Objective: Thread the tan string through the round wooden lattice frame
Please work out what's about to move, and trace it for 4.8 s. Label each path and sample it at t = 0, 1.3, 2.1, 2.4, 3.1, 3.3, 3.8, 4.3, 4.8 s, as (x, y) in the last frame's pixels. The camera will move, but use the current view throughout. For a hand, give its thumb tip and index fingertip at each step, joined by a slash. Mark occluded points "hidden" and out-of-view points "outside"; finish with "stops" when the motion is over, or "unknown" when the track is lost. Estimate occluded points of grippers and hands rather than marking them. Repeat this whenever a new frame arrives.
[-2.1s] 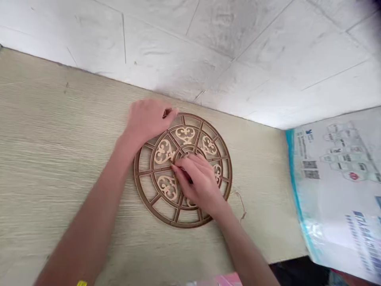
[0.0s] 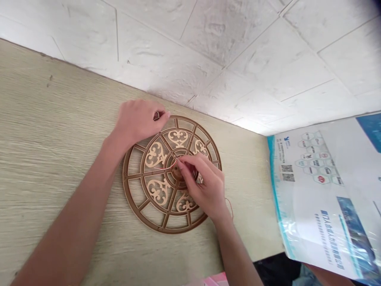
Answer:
round wooden lattice frame: (174, 172) (190, 161) (269, 180) (197, 175) (186, 173) (183, 167) (175, 165) (175, 166) (181, 140)
tan string: (229, 202) (254, 180) (245, 181) (246, 154) (261, 209) (259, 207) (260, 209) (260, 209) (245, 199)
left hand: (169, 114)/(162, 123) (186, 71)/(160, 94) unknown
right hand: (183, 164)/(175, 164) (278, 140)/(260, 150) (284, 144)/(269, 143) (262, 140)/(245, 144) (256, 138)/(233, 143) (262, 139)/(236, 142) (260, 142)/(237, 143) (265, 143)/(240, 144) (271, 141)/(250, 145)

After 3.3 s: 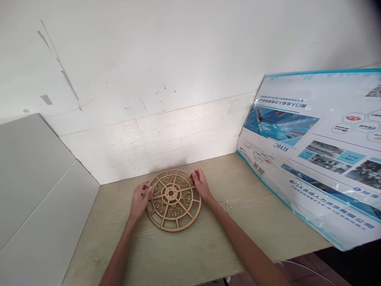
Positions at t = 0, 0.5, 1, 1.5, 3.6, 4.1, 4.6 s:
round wooden lattice frame: (173, 198) (168, 198) (168, 198) (167, 187) hidden hidden (161, 211)
tan string: (225, 203) (220, 202) (221, 203) (222, 204) (194, 174) (209, 187) (228, 202)
left hand: (151, 189)/(150, 182) (142, 184)/(145, 182) (143, 187)/(145, 182) (140, 188)/(141, 181) unknown
right hand: (192, 171)/(192, 176) (190, 173)/(190, 176) (193, 172)/(193, 176) (203, 168)/(203, 173) (193, 172)/(194, 174) (192, 173)/(191, 168) (190, 174)/(191, 174)

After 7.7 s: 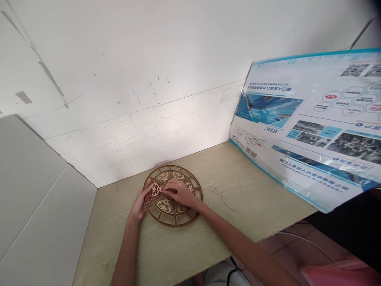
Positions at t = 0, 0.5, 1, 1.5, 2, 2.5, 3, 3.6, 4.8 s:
right hand: (163, 192)/(162, 191) (179, 175)/(166, 174) (201, 164)/(173, 168) (169, 178)/(171, 183) (163, 193)/(166, 191) (168, 190)/(164, 188) (165, 189)/(166, 191) (173, 176)/(174, 177) (169, 182)/(167, 182)

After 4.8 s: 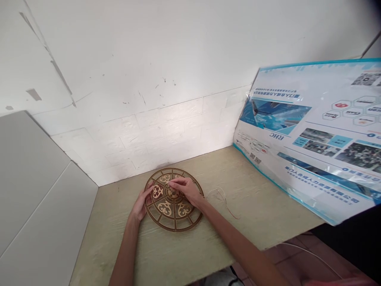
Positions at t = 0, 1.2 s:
right hand: (171, 184)/(169, 184) (165, 196)/(165, 198)

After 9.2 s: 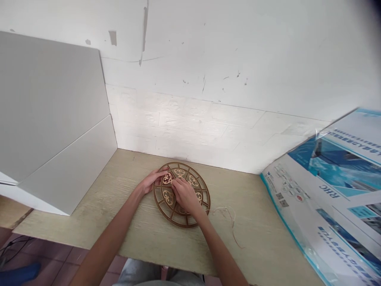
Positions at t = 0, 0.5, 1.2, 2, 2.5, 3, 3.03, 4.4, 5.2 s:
right hand: (175, 186)/(171, 190) (174, 187)/(170, 191) (189, 189)/(189, 193) (192, 204)/(196, 207) (194, 194)/(193, 196) (194, 194)/(195, 200) (194, 194)/(195, 201) (190, 196)/(191, 201) (189, 197)/(190, 203)

